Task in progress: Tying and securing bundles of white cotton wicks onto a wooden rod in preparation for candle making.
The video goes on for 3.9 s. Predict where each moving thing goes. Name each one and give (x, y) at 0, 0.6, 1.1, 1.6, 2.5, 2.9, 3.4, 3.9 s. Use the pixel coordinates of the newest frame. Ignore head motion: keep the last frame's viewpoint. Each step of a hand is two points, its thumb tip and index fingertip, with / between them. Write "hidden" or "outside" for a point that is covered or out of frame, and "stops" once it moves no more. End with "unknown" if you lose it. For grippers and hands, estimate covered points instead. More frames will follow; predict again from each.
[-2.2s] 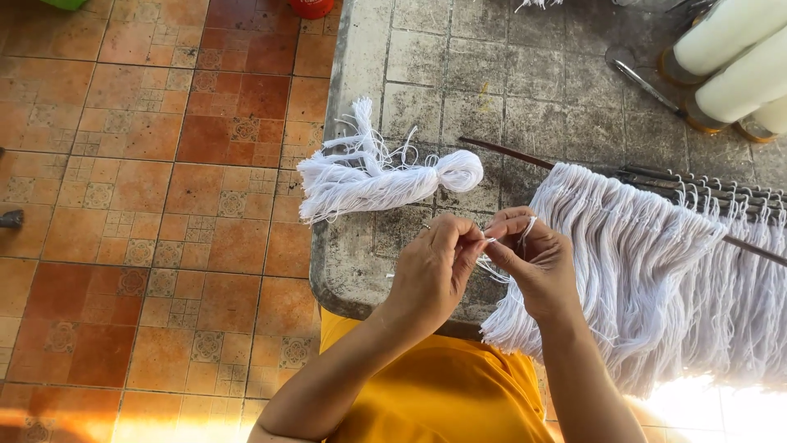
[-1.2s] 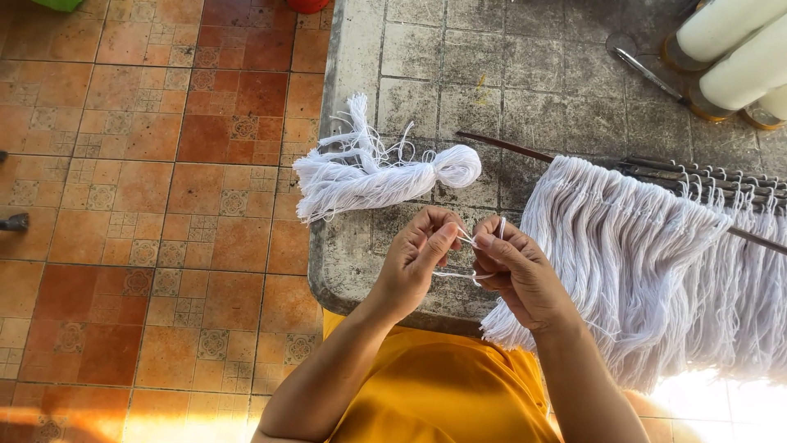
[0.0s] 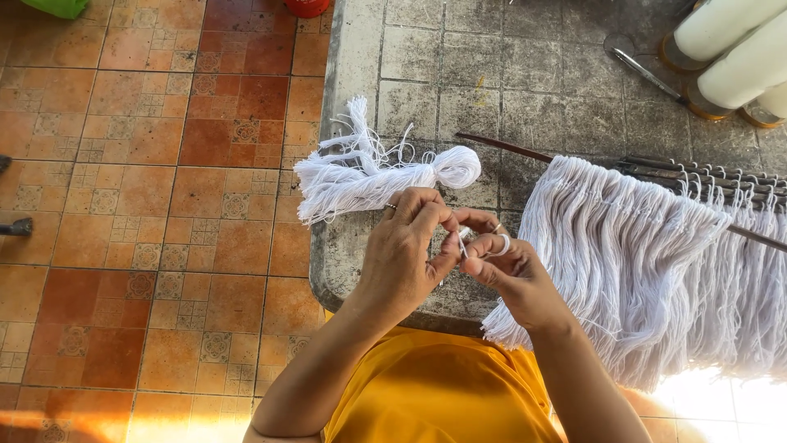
small bunch of white wick strands: (473, 245) (492, 237) (499, 236) (490, 230) (499, 242) (526, 225) (454, 239) (462, 234)
left hand: (449, 235)/(448, 233) (484, 251)/(471, 254) (425, 185)/(427, 182) (423, 194)/(430, 191) (483, 227)/(514, 218) (402, 242)/(405, 222) (406, 244)/(400, 243) (430, 240)/(427, 237)
right hand: (455, 261)/(459, 267) (532, 218)/(485, 184) (487, 179)/(490, 189) (459, 182)/(469, 180) (498, 242)/(503, 228) (586, 202)/(590, 197) (442, 252)/(440, 240) (449, 243)/(451, 246)

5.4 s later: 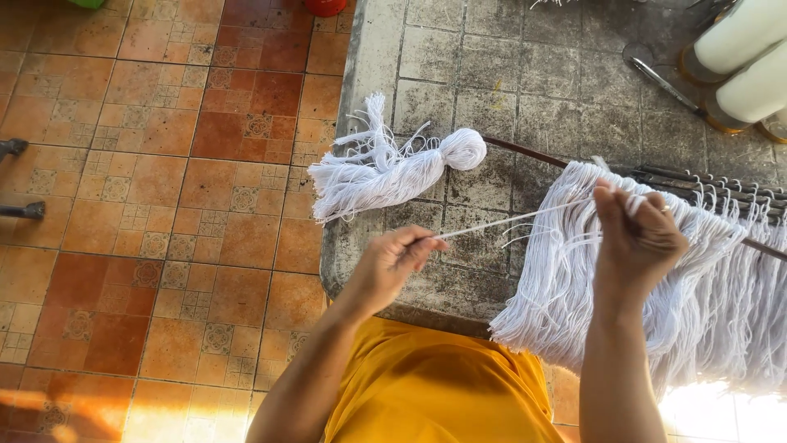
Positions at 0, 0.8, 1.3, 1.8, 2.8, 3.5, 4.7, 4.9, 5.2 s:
small bunch of white wick strands: (547, 209) (467, 221) (484, 260) (501, 238) (500, 254) (500, 256) (493, 253) (494, 254) (499, 253)
left hand: (428, 249)/(441, 249) (430, 242)/(427, 239) (466, 254)/(471, 247) (512, 310)/(507, 301) (492, 237)/(492, 237) (494, 240)/(495, 234) (465, 221)/(462, 224) (472, 222)/(461, 219) (473, 230)/(467, 221)
right hand: (600, 189)/(602, 231) (458, 231)/(461, 222) (479, 262)/(488, 250) (501, 227)/(503, 223) (509, 231)/(502, 245) (505, 229)/(500, 257) (496, 246)/(489, 239) (488, 241)/(486, 242) (497, 237)/(484, 240)

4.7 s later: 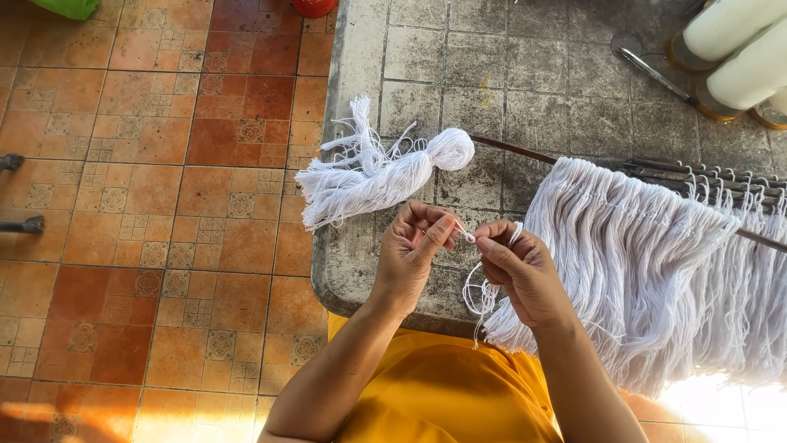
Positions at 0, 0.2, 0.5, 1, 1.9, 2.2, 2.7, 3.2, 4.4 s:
small bunch of white wick strands: (480, 252) (480, 253) (485, 253) (484, 247) (488, 246) (487, 213) (466, 200) (548, 311) (469, 229)
left hand: (450, 222)/(447, 225) (456, 223)/(445, 219) (457, 230)/(451, 222) (472, 233)/(472, 226) (488, 249)/(479, 245) (433, 196)/(429, 175) (421, 184)/(427, 175) (458, 200)/(486, 200) (403, 243)/(397, 241)
right hand: (483, 245)/(477, 238) (476, 240)/(474, 241) (484, 236)/(472, 240) (480, 247)/(483, 250) (519, 206)/(487, 197) (538, 156)/(519, 174) (455, 186)/(458, 186) (503, 304)/(496, 265) (429, 239)/(438, 230)

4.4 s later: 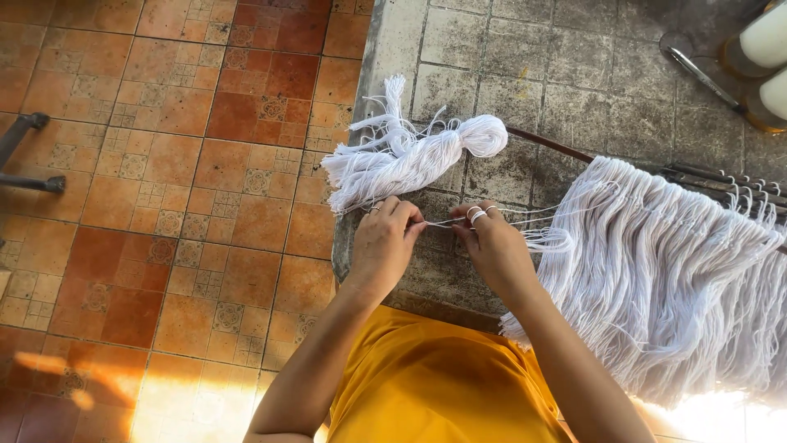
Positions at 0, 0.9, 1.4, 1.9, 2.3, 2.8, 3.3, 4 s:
small bunch of white wick strands: (492, 221) (476, 230) (621, 215) (510, 223) (522, 261) (516, 255) (522, 248) (519, 248)
left hand: (423, 229)/(417, 227) (437, 234)/(432, 233) (405, 212)/(422, 215) (469, 234)/(466, 232) (503, 267)/(503, 264) (490, 248)/(491, 235) (494, 232)/(494, 236) (506, 240)/(509, 238)
right hand: (451, 228)/(460, 220) (441, 240)/(440, 235) (656, 178)/(675, 181) (487, 228)/(488, 224) (495, 264)/(491, 261) (505, 248)/(507, 242) (510, 243)/(514, 242) (523, 239)/(513, 242)

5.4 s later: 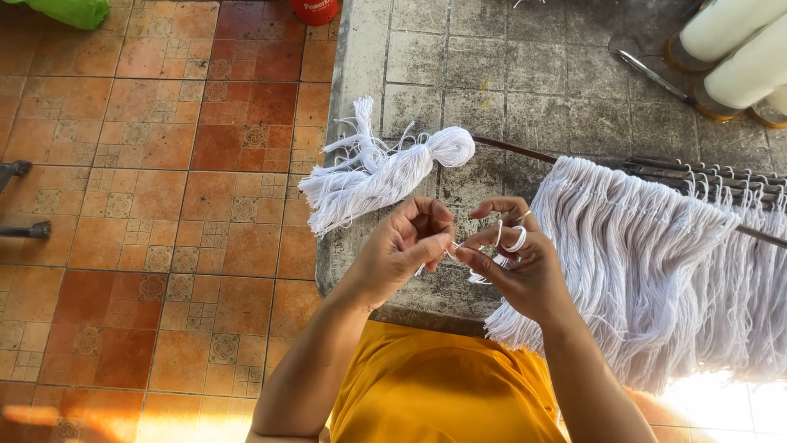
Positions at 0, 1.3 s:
left hand: (446, 243)/(449, 222) (477, 247)/(471, 243)
right hand: (459, 254)/(463, 250) (522, 217)/(487, 207)

